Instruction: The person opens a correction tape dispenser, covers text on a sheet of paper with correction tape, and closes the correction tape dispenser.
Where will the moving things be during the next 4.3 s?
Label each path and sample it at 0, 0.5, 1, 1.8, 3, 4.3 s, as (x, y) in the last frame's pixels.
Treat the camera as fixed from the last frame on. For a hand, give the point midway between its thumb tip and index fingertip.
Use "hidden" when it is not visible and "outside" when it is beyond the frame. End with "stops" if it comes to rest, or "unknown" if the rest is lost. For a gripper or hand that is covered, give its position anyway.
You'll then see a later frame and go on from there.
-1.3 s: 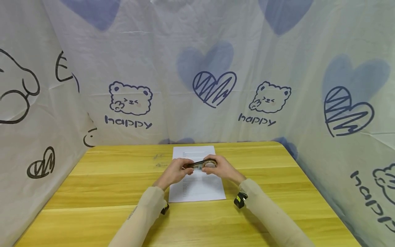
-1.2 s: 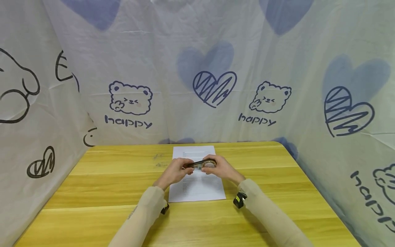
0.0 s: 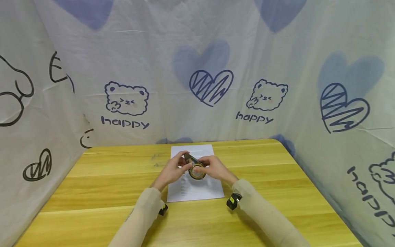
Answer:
brown correction tape dispenser: (196, 167) (191, 168) (187, 169) (164, 171) (125, 182) (117, 185)
left hand: (190, 157) (189, 158) (186, 156) (172, 158) (132, 175) (124, 174)
right hand: (192, 165) (190, 165) (191, 166) (201, 164) (212, 164) (218, 162)

